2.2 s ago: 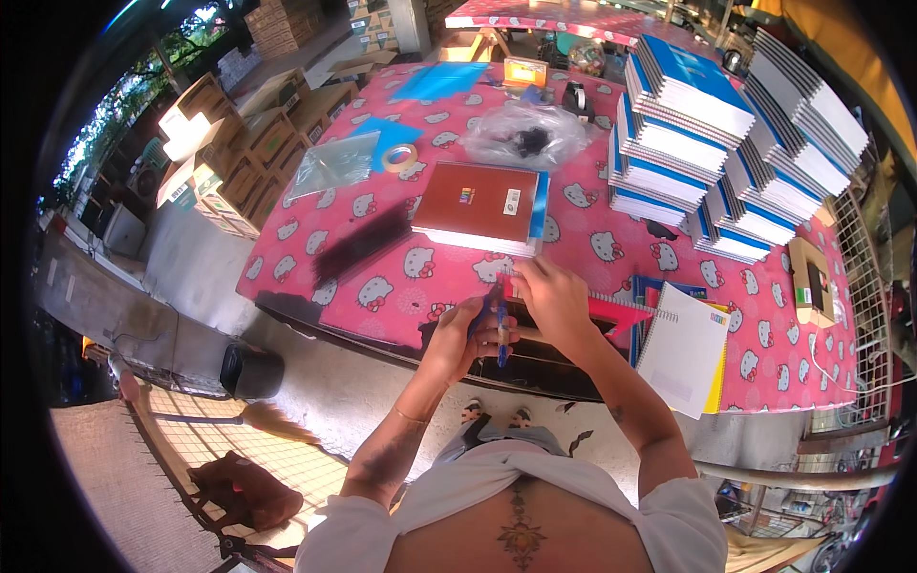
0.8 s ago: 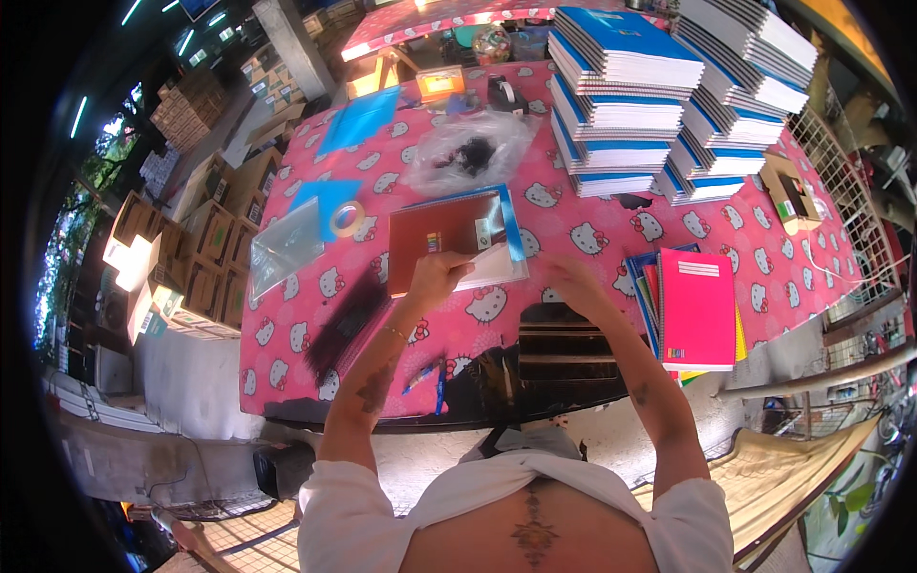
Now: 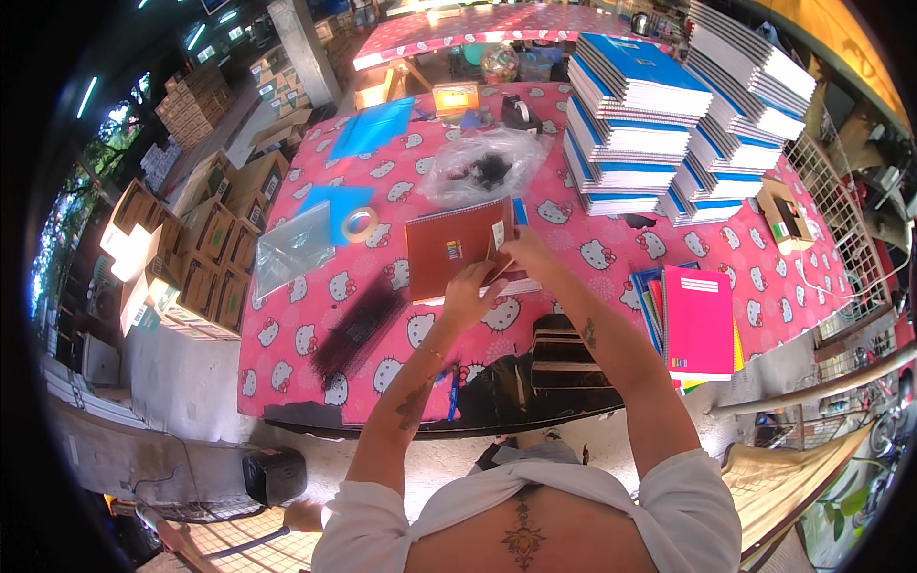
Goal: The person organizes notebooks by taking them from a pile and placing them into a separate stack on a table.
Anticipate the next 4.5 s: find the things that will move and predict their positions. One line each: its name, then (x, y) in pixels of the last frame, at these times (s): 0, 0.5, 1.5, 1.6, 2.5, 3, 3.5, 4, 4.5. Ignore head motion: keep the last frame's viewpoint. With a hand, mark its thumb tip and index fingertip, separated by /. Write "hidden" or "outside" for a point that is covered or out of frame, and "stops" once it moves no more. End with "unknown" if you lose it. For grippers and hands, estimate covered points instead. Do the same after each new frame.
reddish-brown notebook: (458, 246) (606, 292) (587, 330) (584, 329) (583, 329) (580, 330) (575, 334) (577, 325) (574, 325)
black spiral binding coil: hidden hidden hidden hidden (458, 323) (473, 313) (486, 317) (490, 310) (514, 310)
left hand: (502, 280)/(493, 267) (531, 306)/(537, 281) (360, 342)/(355, 332) (346, 329)/(340, 323) (480, 329)/(476, 320) (491, 324)/(492, 306) (505, 330)/(501, 308) (514, 320)/(480, 282) (546, 386)/(519, 347)
right hand: (493, 245)/(496, 233) (650, 314)/(654, 288) (529, 343)/(522, 316) (514, 332)/(509, 312) (516, 316)/(514, 311) (514, 321)/(512, 315) (538, 324)/(529, 311) (540, 317)/(532, 308) (568, 313)/(560, 297)

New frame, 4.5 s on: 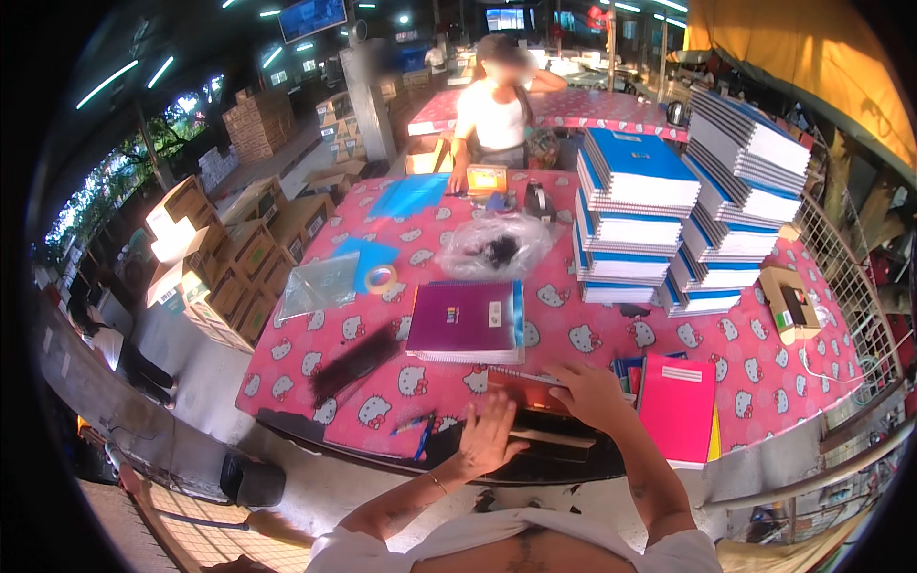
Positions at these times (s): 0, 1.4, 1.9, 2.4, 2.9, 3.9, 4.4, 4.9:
reddish-brown notebook: (556, 394) (558, 398) (557, 392) (540, 390) (539, 392) (574, 409) (578, 399) (582, 398)
blue-handled pliers: (418, 431) (418, 431) (418, 431) (418, 431) (418, 431) (419, 430) (489, 428) (490, 416)
black spiral binding coil: (513, 372) (542, 381) (544, 375) (547, 375) (554, 374) (570, 401) (574, 386) (582, 386)
left hand: (524, 447)/(508, 405) (558, 394)/(552, 359) (570, 408)/(567, 362) (584, 407)/(580, 361) (604, 430)/(606, 383) (422, 424)/(422, 416) (473, 417)/(489, 415) (472, 403)/(496, 406)
right hand: (553, 383)/(551, 368) (585, 411)/(583, 394) (589, 407)/(586, 390) (587, 404)/(583, 385) (591, 405)/(591, 385) (540, 449)/(536, 431) (508, 387)/(512, 379) (509, 385)/(515, 376)

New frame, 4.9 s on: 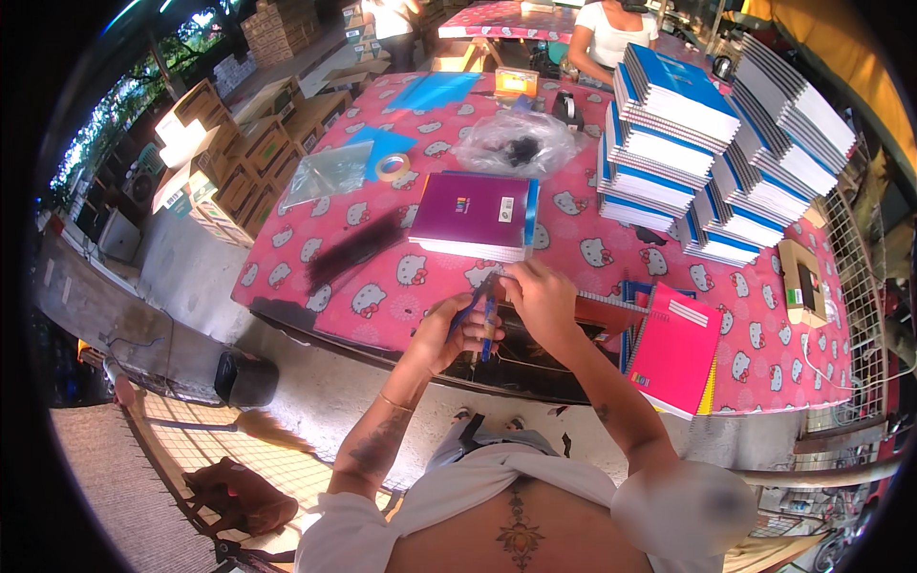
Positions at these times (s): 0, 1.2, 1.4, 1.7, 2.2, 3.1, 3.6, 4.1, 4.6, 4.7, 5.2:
reddish-brown notebook: (582, 311) (742, 337) (678, 356) stops
orange notebook: hidden hidden hidden (496, 250) (502, 232) (602, 264) (598, 295) (553, 302) (569, 308) (566, 308) (557, 304)
blue-handled pliers: (481, 312) (409, 322) stops
left hand: (464, 296)/(490, 303) (445, 252)/(444, 227) (472, 252)/(482, 231) (469, 246)/(477, 233) (460, 207)/(461, 221) (538, 241)/(548, 223) (534, 276)/(546, 260) (514, 294)/(505, 274) (385, 248)/(379, 247) (379, 250)/(373, 247) (449, 259)/(449, 249)
right hand: (506, 281)/(514, 272) (747, 301)/(747, 290) (656, 309)/(651, 294) (536, 248)/(534, 245) (522, 232)/(524, 238) (646, 314)/(651, 295) (620, 337)/(623, 320) (580, 330)/(606, 310) (507, 271)/(509, 252) (505, 273)/(505, 261) (501, 269)/(504, 262)

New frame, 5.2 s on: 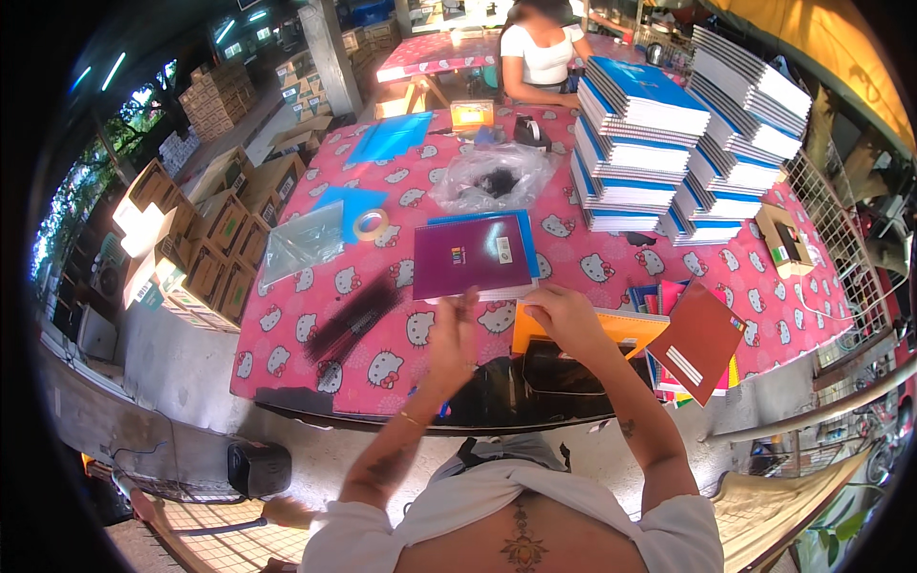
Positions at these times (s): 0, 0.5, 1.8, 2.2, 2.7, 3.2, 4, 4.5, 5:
black spiral binding coil: (456, 304) (481, 295) (507, 293) (508, 293) (508, 301) (532, 298) (553, 301) (562, 310) (573, 303)
left hand: (470, 309)/(467, 300) (498, 310)/(501, 290) (514, 311)/(516, 298) (523, 309)/(522, 295) (538, 348)/(522, 305) (544, 345)/(533, 297) (571, 354)/(559, 303) (578, 324)/(576, 302) (592, 342)/(582, 293)
right hand: (528, 309)/(530, 301) (533, 307)/(532, 301) (533, 310)/(532, 302) (542, 312)/(537, 302) (560, 313)/(552, 302) (588, 322)/(581, 309) (586, 322)/(582, 306) (625, 338)/(620, 307) (613, 335)/(606, 322)

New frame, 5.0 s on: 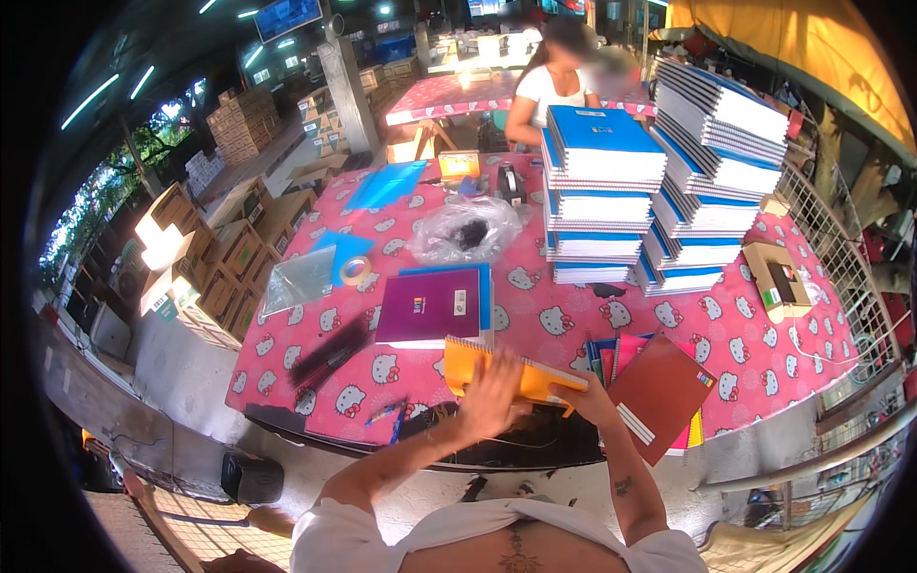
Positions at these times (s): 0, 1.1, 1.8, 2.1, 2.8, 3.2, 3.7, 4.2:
orange notebook: (519, 378) (501, 379) (569, 394) (533, 397) (539, 403) (608, 341) (666, 397) (666, 397)
purple notebook: (428, 307) (428, 307) (428, 307) (428, 307) (428, 307) (428, 307) (434, 309) (545, 344)
blue-handled pliers: (391, 417) (391, 417) (398, 416) (394, 414) (444, 412) (399, 408) (384, 415) (384, 415)
black spiral binding coil: (509, 357) (511, 361) (587, 391) (535, 381) (540, 389) (691, 334) (698, 382) (700, 415)
left hand: (529, 395)/(516, 347) (564, 418)/(563, 366) (402, 422)/(388, 399) (391, 405)/(391, 396) (439, 404)/(454, 397) (398, 406)/(391, 390) (393, 322)/(375, 314) (475, 352)/(475, 338)
right hand: (550, 389)/(547, 376) (546, 391)/(541, 377) (532, 449)/(551, 432) (489, 424)/(490, 399) (478, 383)/(480, 374) (672, 345)/(670, 340) (681, 384)/(699, 367) (588, 380)/(590, 366)

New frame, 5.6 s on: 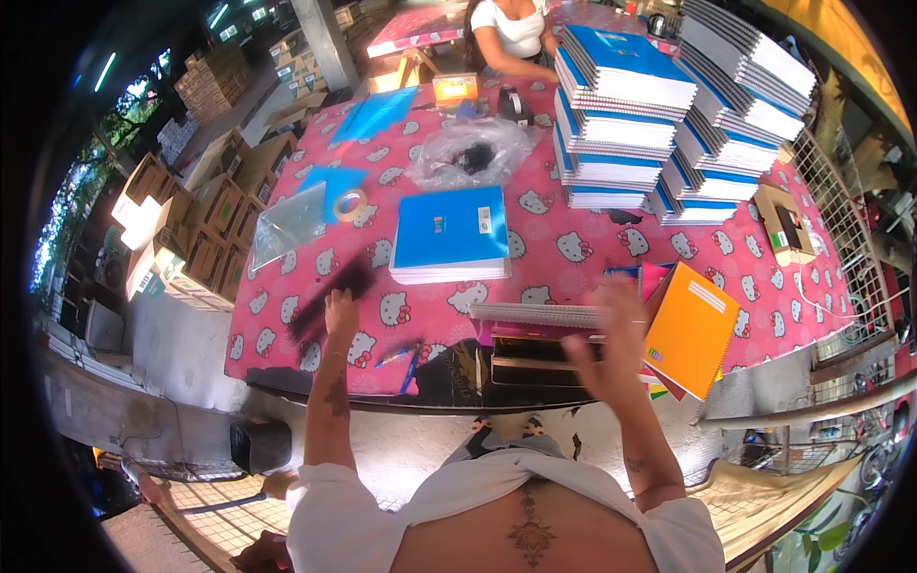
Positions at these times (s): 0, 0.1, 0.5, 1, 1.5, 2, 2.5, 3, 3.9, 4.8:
purple notebook: (542, 319) (555, 319) (563, 327) (570, 322) (549, 320) (558, 322) (556, 323) (557, 321) (548, 316) (548, 318)
black spiral binding coil: hidden hidden hidden hidden hidden (443, 299) (442, 297) (461, 297) (454, 293) (485, 297)
left hand: (355, 300)/(347, 291) (358, 295)/(353, 291) (360, 281)/(358, 277) (482, 308)/(486, 271) (453, 321)/(455, 303) (449, 312)/(451, 294) (461, 308)/(461, 294) (475, 308)/(480, 283) (511, 331)/(481, 282) (533, 349)/(530, 304)
right hand: (585, 328)/(627, 279) (520, 333)/(527, 286) (517, 329)/(525, 308) (609, 332)/(624, 305) (593, 331)/(607, 310) (494, 306)/(492, 293) (495, 305)/(488, 293) (495, 309)/(492, 298) (527, 314)/(523, 303) (549, 313)/(543, 297)

